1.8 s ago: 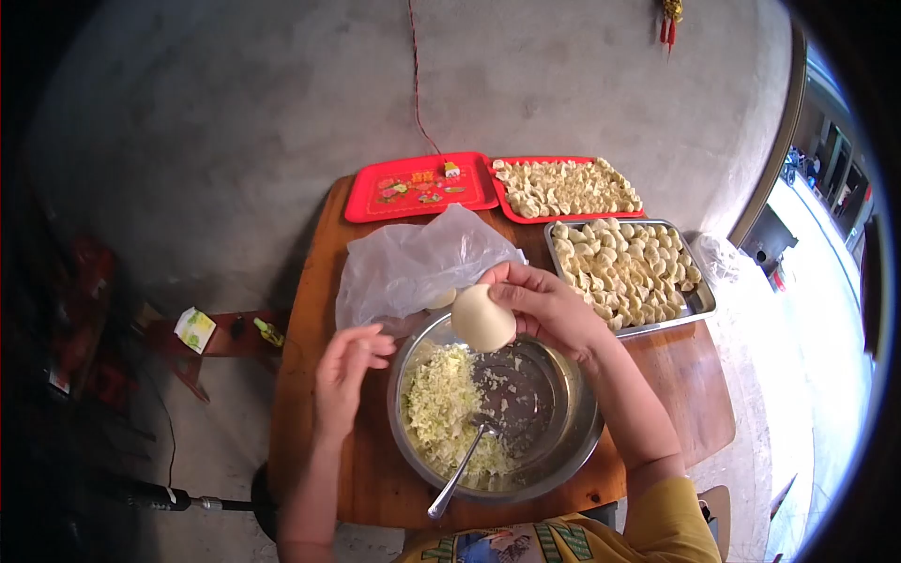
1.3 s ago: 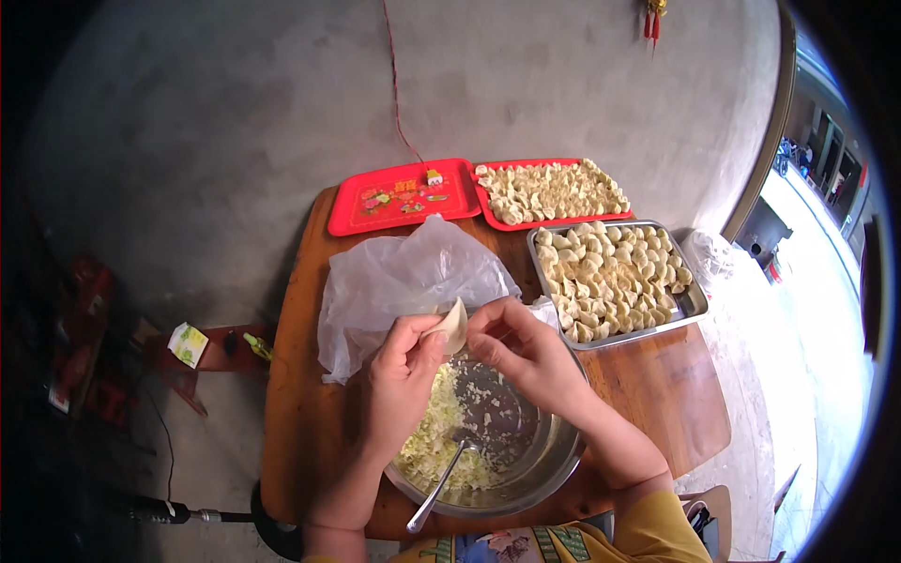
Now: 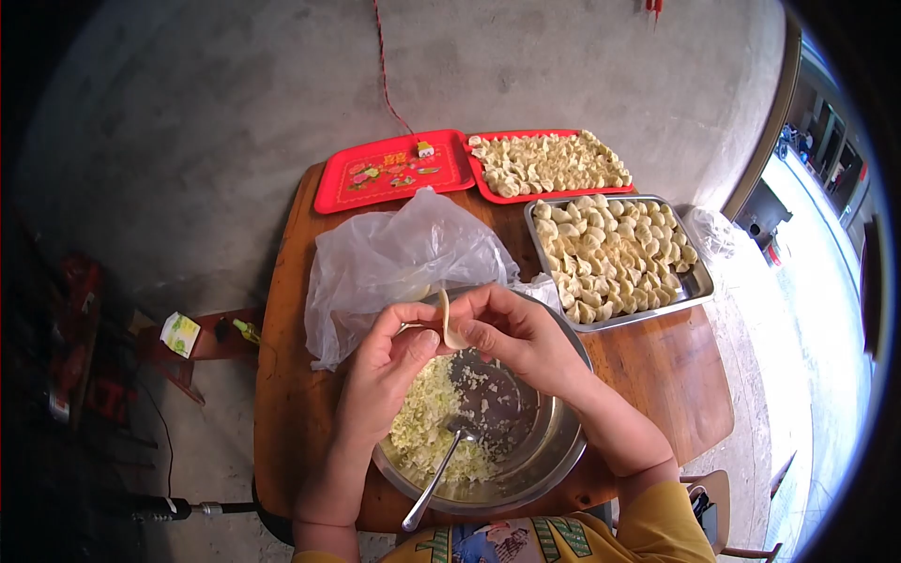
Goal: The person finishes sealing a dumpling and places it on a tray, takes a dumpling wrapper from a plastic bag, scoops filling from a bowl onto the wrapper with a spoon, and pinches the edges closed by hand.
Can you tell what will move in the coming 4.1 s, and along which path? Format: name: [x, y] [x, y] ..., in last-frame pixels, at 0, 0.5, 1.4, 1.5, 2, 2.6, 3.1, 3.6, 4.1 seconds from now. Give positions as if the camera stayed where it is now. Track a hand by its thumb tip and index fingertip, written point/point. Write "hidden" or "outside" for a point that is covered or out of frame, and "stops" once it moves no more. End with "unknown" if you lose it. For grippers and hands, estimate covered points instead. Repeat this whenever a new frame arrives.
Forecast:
round dumpling wrapper: [450, 322] [442, 322] [463, 331] [467, 330] [454, 343] [450, 340] [450, 341] stops
left hand: [433, 335]/[440, 315] [437, 335]/[436, 305] [463, 354]/[443, 325] [475, 365]/[453, 337] [433, 331]/[436, 324] [435, 335]/[436, 322] [435, 336]/[434, 325] stops
right hand: [465, 327]/[455, 320] [466, 327]/[448, 311] [475, 326]/[465, 302] [481, 320]/[471, 292] [463, 338]/[460, 327] [464, 334]/[458, 334] [462, 332]/[456, 337] [466, 330]/[461, 336] [459, 339]/[457, 343]

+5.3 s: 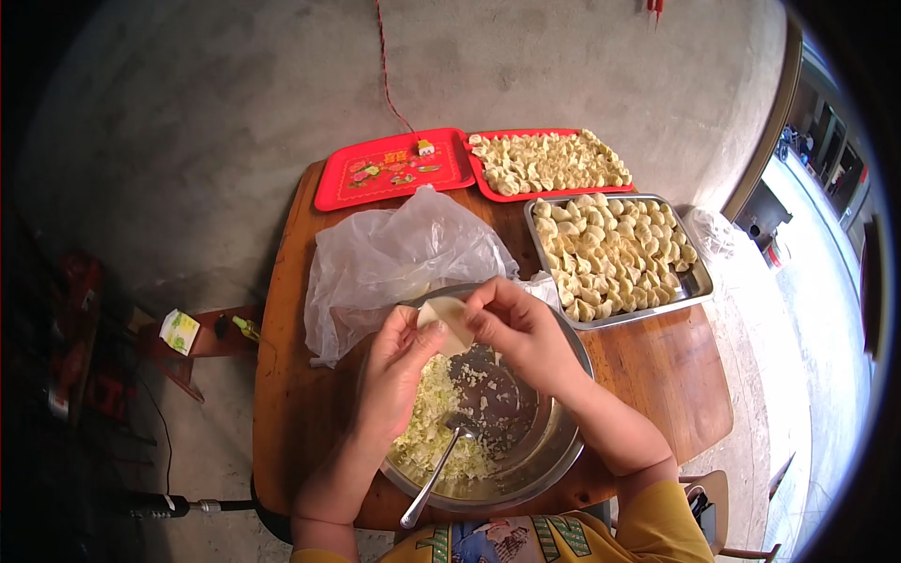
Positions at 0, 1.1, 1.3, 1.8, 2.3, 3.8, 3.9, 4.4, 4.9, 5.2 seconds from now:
round dumpling wrapper: [448, 324] [498, 286] [496, 288] [497, 291] [497, 295] [447, 329] [450, 332] [447, 326] [438, 323] [448, 331]
round dumpling wrapper: [429, 322] [351, 321] [369, 324] [411, 280] hidden [407, 295] stops
translucent plastic bag: [401, 260] [401, 260] [401, 260] [389, 247] [391, 252] [393, 303] stops
left hand: [435, 325]/[437, 322] [345, 313]/[356, 300] [367, 320]/[368, 292] [399, 281]/[402, 263] [352, 299]/[371, 312] [430, 321]/[448, 303] [432, 321]/[449, 303] [424, 311]/[447, 308] [411, 308]/[429, 297] [422, 314]/[442, 307]
right hand: [468, 316]/[468, 317] [508, 273]/[489, 261] [505, 274]/[488, 260] [505, 276]/[488, 261] [508, 279]/[488, 261] [474, 310]/[461, 301] [468, 321]/[460, 317] [466, 310]/[464, 310] [457, 328]/[462, 319] [463, 310]/[466, 314]

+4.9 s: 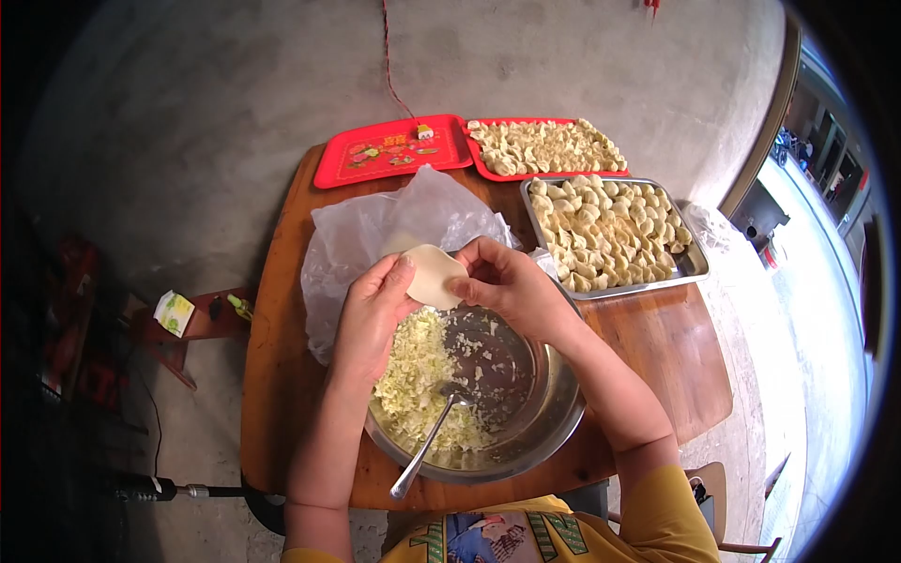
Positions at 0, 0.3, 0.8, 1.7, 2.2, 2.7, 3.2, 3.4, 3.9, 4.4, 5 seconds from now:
round dumpling wrapper: [434, 277] [443, 285] [446, 282] [446, 281] [451, 284] [410, 269] [410, 268] [408, 267] [409, 269] [409, 269] [429, 288]
metal spoon: [431, 435] [431, 435] [431, 435] [431, 435] [431, 435] [431, 435] [433, 420] [459, 331] [461, 329] [461, 335] [507, 240]
right hand: [453, 282]/[457, 275] [459, 263]/[461, 270] [458, 266]/[460, 270] [453, 276]/[461, 263] [465, 256]/[466, 263] [458, 439]/[422, 415] [440, 418]/[453, 395] [461, 323]/[470, 318] [453, 330]/[468, 328] [462, 319]/[468, 328] [532, 210]/[511, 239]

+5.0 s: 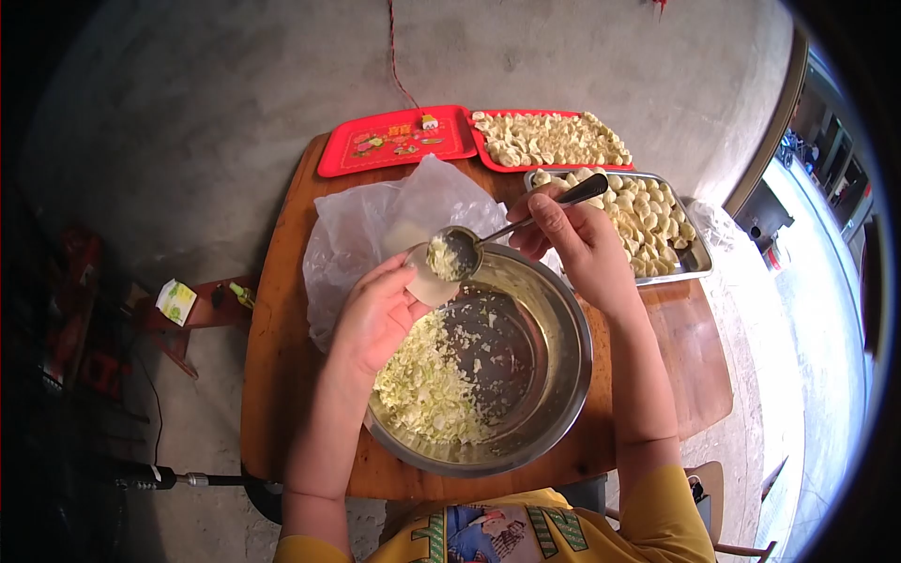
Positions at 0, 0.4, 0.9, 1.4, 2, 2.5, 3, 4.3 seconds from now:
round dumpling wrapper: [431, 276] [437, 276] hidden hidden [434, 273] hidden hidden [410, 263]
metal spoon: [510, 228] [501, 234] [493, 247] [488, 246] [485, 249] [484, 251] [483, 251] [450, 400]
right hand: [534, 198]/[513, 227] [515, 223]/[509, 233] [500, 247]/[496, 244] [498, 247]/[492, 244] [496, 250]/[491, 244] [490, 261]/[490, 246] [495, 257]/[490, 248] [469, 398]/[461, 383]

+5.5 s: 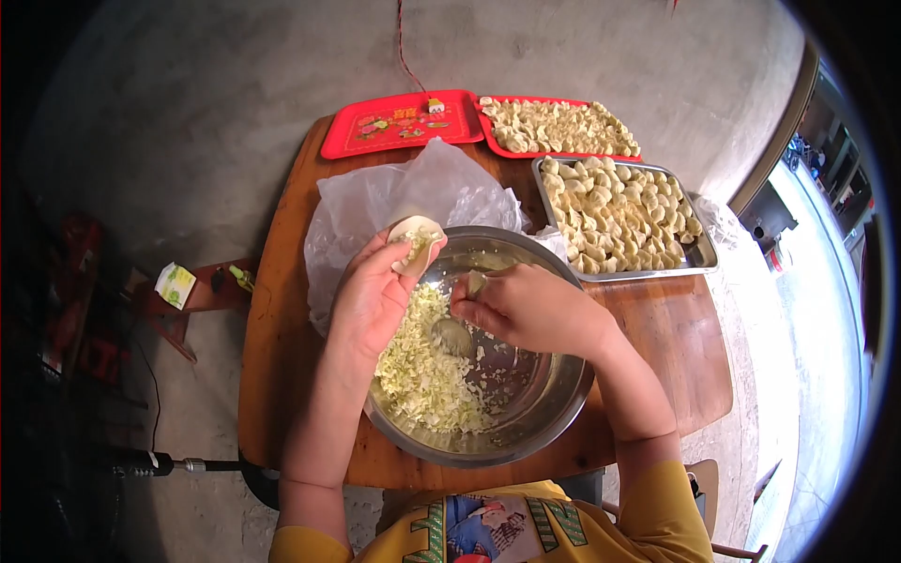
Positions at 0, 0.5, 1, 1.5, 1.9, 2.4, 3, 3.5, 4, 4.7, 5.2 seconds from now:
round dumpling wrapper: [415, 245] [417, 247] [416, 245] [433, 258] [441, 261] [438, 259] [416, 248] [434, 244] [453, 262] [458, 269] [462, 275]
metal spoon: [462, 315] [458, 320] [469, 306] [513, 209] [502, 219] [507, 205] [458, 366] [423, 448] [423, 426] stops
left hand: [407, 243]/[417, 225] [406, 243]/[419, 225] [405, 241]/[416, 225] [416, 251]/[438, 234] [421, 251]/[443, 237] [420, 250]/[440, 234] [401, 242]/[414, 224] [419, 242]/[433, 221] [439, 258]/[454, 230] [448, 271]/[461, 232] [450, 281]/[468, 243]
right hand: [464, 312]/[476, 308] [462, 316]/[476, 314] [476, 295]/[477, 303] [541, 195]/[519, 211] [522, 218]/[515, 220] [532, 201]/[519, 215] [464, 363]/[455, 344] [440, 445]/[425, 432] [494, 242]/[492, 229] [480, 254]/[475, 241] [478, 268]/[471, 251]

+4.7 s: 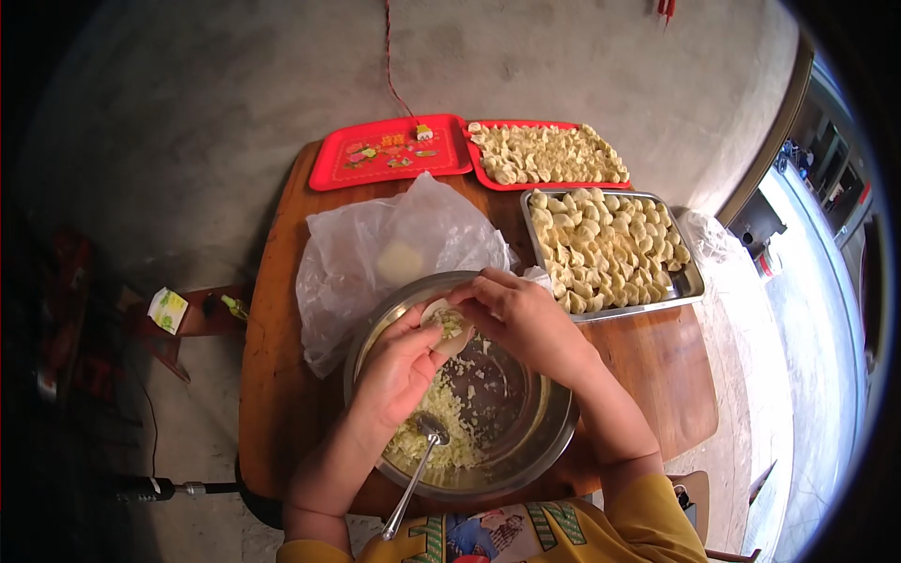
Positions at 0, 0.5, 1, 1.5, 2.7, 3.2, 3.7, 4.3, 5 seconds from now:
right hand: [469, 313]/[464, 299] [467, 325]/[460, 308] [463, 338]/[454, 315] [476, 314]/[473, 305] [467, 309]/[474, 307] [472, 314]/[476, 303] [474, 318]/[476, 306] [468, 320]/[474, 307] [465, 321]/[469, 309]

